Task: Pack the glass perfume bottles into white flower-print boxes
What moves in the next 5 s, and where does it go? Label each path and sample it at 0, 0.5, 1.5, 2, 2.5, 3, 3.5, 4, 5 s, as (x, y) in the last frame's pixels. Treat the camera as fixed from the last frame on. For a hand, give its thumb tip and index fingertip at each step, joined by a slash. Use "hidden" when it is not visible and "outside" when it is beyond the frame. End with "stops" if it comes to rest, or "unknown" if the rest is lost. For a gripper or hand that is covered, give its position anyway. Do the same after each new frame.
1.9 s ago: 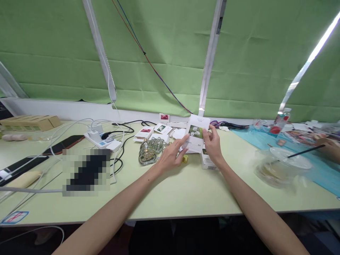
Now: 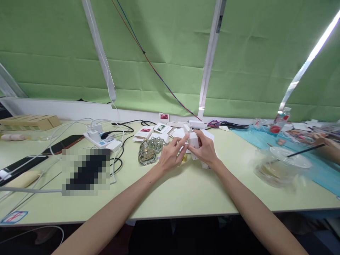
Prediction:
white flower-print box: (193, 144) (189, 146) (188, 153) (190, 152) stops
left hand: (184, 147)/(188, 136) (183, 145)/(182, 139) (182, 144)/(182, 142) (186, 148)/(187, 144) (184, 147)/(184, 142) stops
right hand: (186, 144)/(191, 134) (185, 147)/(186, 137) (185, 147)/(186, 140) (200, 132)/(196, 133) (200, 138)/(199, 135) (197, 151)/(194, 145) (198, 152)/(195, 146) (198, 152)/(193, 146) (197, 152)/(193, 143)

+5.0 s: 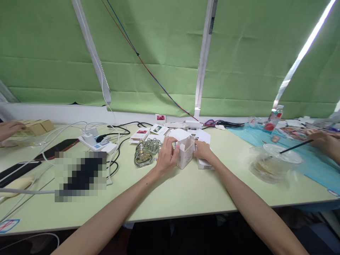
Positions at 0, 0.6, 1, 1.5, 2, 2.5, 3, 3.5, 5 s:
white cardboard insert: (203, 136) (201, 135) (199, 135) (199, 134) (191, 122) (177, 126) (171, 132) (169, 134) (177, 129)
left hand: (177, 146)/(178, 142) (176, 145)/(177, 143) (176, 146)/(177, 143) (177, 146)/(178, 143) (176, 146)/(177, 143) (169, 138)/(172, 139) (166, 136)/(169, 136) (168, 139)/(166, 131) (172, 140)/(171, 132)
right hand: (194, 152)/(189, 144) (200, 140)/(207, 135) (196, 141)/(205, 136) (198, 141)/(202, 134) (193, 128)/(196, 122) (184, 138)/(184, 125) (180, 145)/(177, 130) (178, 148)/(175, 130) (195, 129)/(189, 124)

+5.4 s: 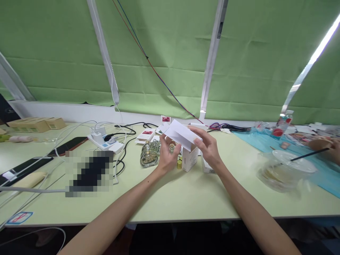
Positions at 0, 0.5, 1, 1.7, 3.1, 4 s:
right hand: (195, 139)/(189, 130) (191, 143)/(186, 132) (190, 144)/(184, 132) (189, 144)/(183, 131) (184, 150)/(181, 132) (183, 150)/(182, 131)

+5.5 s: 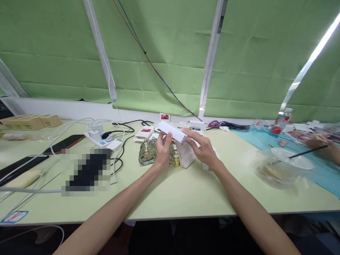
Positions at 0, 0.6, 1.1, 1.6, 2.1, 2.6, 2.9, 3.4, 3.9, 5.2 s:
white cardboard insert: (173, 132) (173, 133) (174, 133) (174, 132) (174, 132) (174, 132) (174, 132) (177, 134) (184, 138) (194, 138)
left hand: (170, 133)/(171, 133) (170, 133)/(171, 134) (171, 133)/(172, 134) (171, 133)/(172, 134) (171, 133)/(173, 133) (170, 133)/(171, 134) (171, 133)/(170, 133) (176, 136)/(171, 132) (190, 150)/(178, 137) (191, 154)/(188, 141)
right hand: (187, 140)/(181, 130) (188, 141)/(181, 130) (188, 141)/(181, 131) (188, 141)/(181, 131) (189, 140)/(182, 131) (187, 142)/(181, 130) (186, 142)/(182, 130) (184, 149)/(183, 130) (187, 151)/(186, 128) (187, 144)/(191, 125)

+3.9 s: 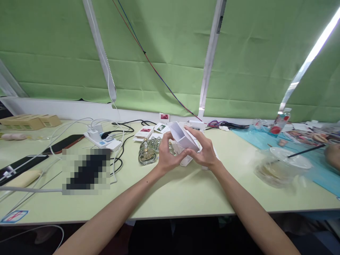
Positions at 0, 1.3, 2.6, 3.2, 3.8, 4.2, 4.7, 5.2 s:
white flower-print box: (186, 159) (187, 156) (190, 154) (189, 153) (190, 156) (193, 157) (194, 159) (193, 162)
white cardboard insert: (183, 137) (194, 137) (207, 131) (215, 130) (214, 130) (210, 131) (208, 131) (204, 135)
left hand: (189, 150)/(177, 137) (190, 154)/(188, 141) (180, 142)/(181, 142) (182, 144)/(185, 141) (180, 147)/(189, 141) (182, 150)/(190, 144) (183, 150)/(190, 144) (185, 149)/(186, 141)
right hand: (186, 151)/(185, 127) (186, 143)/(191, 125) (202, 130)/(209, 120) (210, 131)/(222, 118) (221, 123)/(214, 120) (213, 124)/(205, 120) (211, 125)/(204, 120) (204, 132)/(199, 123)

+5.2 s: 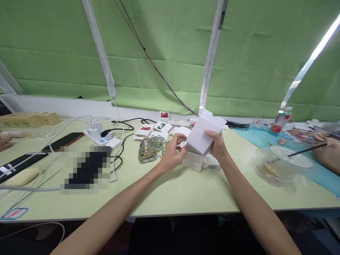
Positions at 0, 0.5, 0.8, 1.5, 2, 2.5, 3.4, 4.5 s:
white cardboard insert: (205, 133) (204, 134) (203, 136) (202, 138) (202, 138) (201, 139) stops
left hand: (185, 147)/(186, 139) (186, 147)/(186, 140) (187, 147)/(187, 140) (188, 147)/(192, 142) (186, 146)/(193, 141) (186, 146)/(194, 143) (187, 145)/(193, 144) (194, 149)/(191, 145)
right hand: (205, 131)/(200, 121) (204, 133)/(200, 121) (203, 136)/(199, 123) (201, 139)/(196, 125) (201, 140)/(196, 125) (201, 141)/(195, 126) (199, 141)/(194, 129) (199, 134)/(196, 127)

